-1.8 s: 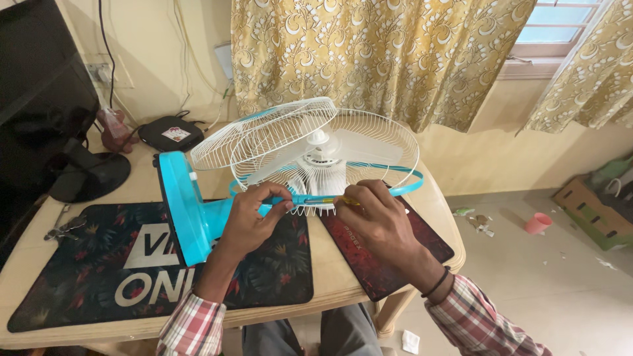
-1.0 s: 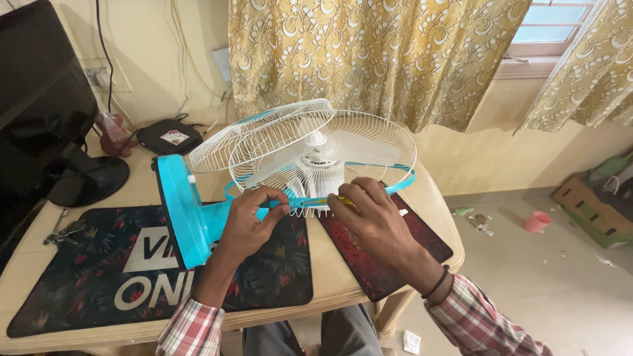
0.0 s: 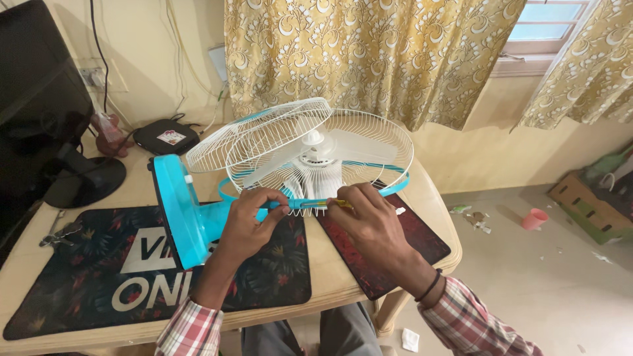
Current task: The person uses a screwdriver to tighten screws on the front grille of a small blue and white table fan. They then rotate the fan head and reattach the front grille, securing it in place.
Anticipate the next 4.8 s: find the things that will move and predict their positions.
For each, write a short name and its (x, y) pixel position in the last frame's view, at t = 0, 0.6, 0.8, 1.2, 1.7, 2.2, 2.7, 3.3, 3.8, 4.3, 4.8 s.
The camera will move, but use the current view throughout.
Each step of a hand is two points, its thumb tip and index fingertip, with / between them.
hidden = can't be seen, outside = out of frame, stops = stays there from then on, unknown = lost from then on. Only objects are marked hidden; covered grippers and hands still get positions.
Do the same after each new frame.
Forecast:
right hand: (337, 216)/(333, 208) (343, 221)/(340, 203) (345, 224)/(336, 207) (341, 220)/(340, 205) (337, 225)/(338, 208) (348, 226)/(336, 211) (343, 223)/(339, 207) (342, 225)/(338, 209) (351, 227)/(339, 210) stops

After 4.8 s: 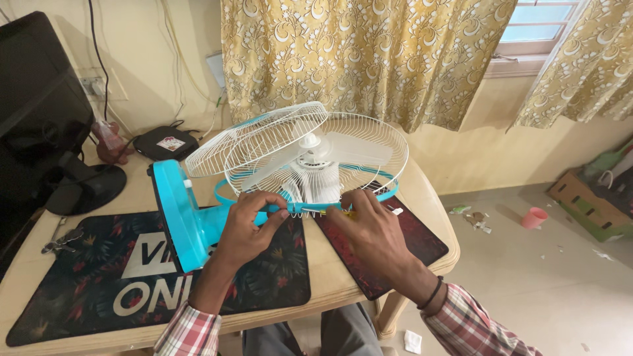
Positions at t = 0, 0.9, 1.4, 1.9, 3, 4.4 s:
right hand: (346, 229)/(332, 209) (342, 221)/(338, 205) (338, 221)/(335, 206) (337, 222)/(338, 208) (338, 220)/(342, 211) (314, 220)/(324, 200)

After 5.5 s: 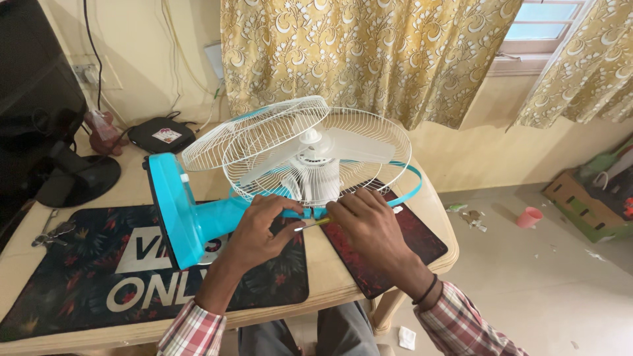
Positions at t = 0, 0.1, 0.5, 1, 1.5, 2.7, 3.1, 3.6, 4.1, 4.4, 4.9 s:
yellow-handled screwdriver: (321, 222) (322, 223) (322, 226) (322, 226) (319, 229) (324, 233) (323, 234) stops
left hand: (303, 228)/(298, 212) (305, 225)/(302, 212) (307, 228)/(304, 215) (302, 221)/(304, 210) (293, 213)/(303, 213) (301, 222)/(304, 215) (300, 224)/(303, 216) (299, 226)/(303, 216) (301, 229)/(306, 219) (299, 222)/(299, 218) (299, 223)/(299, 211)
right hand: (339, 225)/(332, 210) (340, 227)/(330, 209) (337, 226)/(329, 209) (329, 227)/(328, 212) (327, 228)/(325, 219) (332, 237)/(326, 217) (334, 236)/(327, 214) (333, 234)/(322, 211) (328, 232)/(325, 216) stops

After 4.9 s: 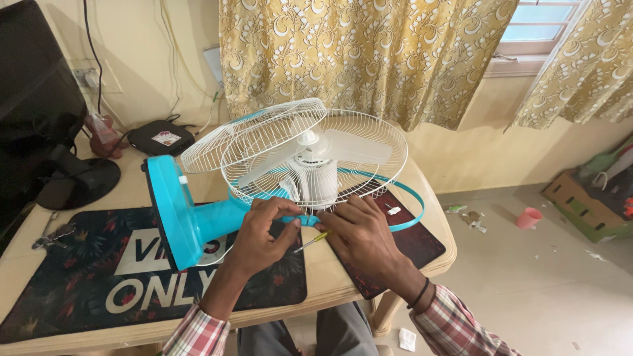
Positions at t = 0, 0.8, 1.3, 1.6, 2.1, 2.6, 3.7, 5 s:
right hand: (322, 231)/(319, 216) (321, 232)/(317, 214) (321, 230)/(318, 212) (321, 232)/(316, 213) (324, 234)/(318, 212) (327, 235)/(320, 212) (326, 229)/(321, 212) (336, 231)/(328, 209)

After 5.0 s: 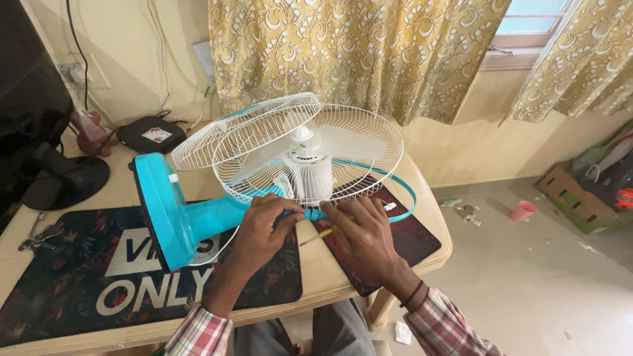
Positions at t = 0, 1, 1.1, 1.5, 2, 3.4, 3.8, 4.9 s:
yellow-handled screwdriver: (325, 232) (348, 224) (350, 223) (359, 220) stops
blue plastic grille retaining ring: (319, 190) (312, 186) (312, 188) (312, 186) (303, 187) (299, 199) stops
left hand: (301, 217)/(299, 213) (296, 218)/(293, 214) (295, 218)/(291, 214) (292, 216)/(286, 212) (281, 208)/(274, 209) (267, 248)/(264, 236) (252, 256)/(254, 242) (198, 172)/(200, 166)
right hand: (333, 228)/(325, 205) (365, 225)/(365, 220) (361, 234)/(359, 224) (307, 227)/(302, 203) (288, 235)/(283, 207) (332, 230)/(325, 218) (355, 198)/(352, 188) (305, 90)/(334, 93)

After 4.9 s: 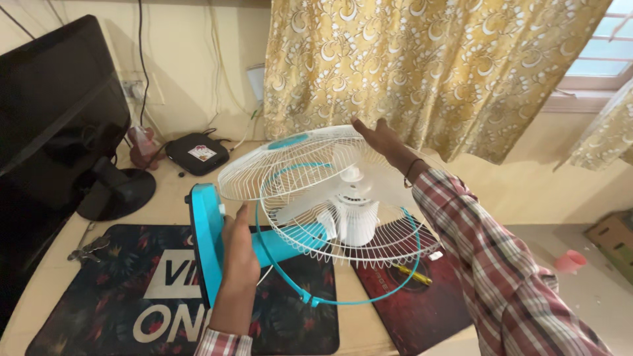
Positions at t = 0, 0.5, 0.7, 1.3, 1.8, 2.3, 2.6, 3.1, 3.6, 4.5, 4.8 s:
white front grille with blue cap: (292, 160) (290, 164) (298, 161) (356, 163) (367, 186) (364, 203) (361, 202) (369, 203) (372, 206) (352, 205) (351, 203)
blue and white table fan: (332, 218) (332, 218) (332, 218) (332, 218) (332, 218) (332, 218) (332, 218) (332, 218) (339, 230) (329, 224) (326, 222)
left hand: (245, 204)/(245, 195) (269, 191)/(258, 190) (272, 194)/(253, 193) (305, 217)/(284, 196) (310, 250)/(273, 216) (306, 252)/(278, 231) (276, 243)/(276, 238) (276, 176)/(282, 183) (294, 196)/(278, 180) (277, 196)/(265, 165) (273, 198)/(254, 164)
right hand: (353, 122)/(380, 125) (348, 140)/(361, 143) (363, 143)/(376, 138) (455, 154)/(452, 164) (454, 200)/(469, 186) (452, 210)/(454, 196) (448, 217)/(457, 204) (448, 230)/(463, 214) (471, 207)/(489, 205) (441, 221)/(436, 211) (442, 219)/(442, 206)

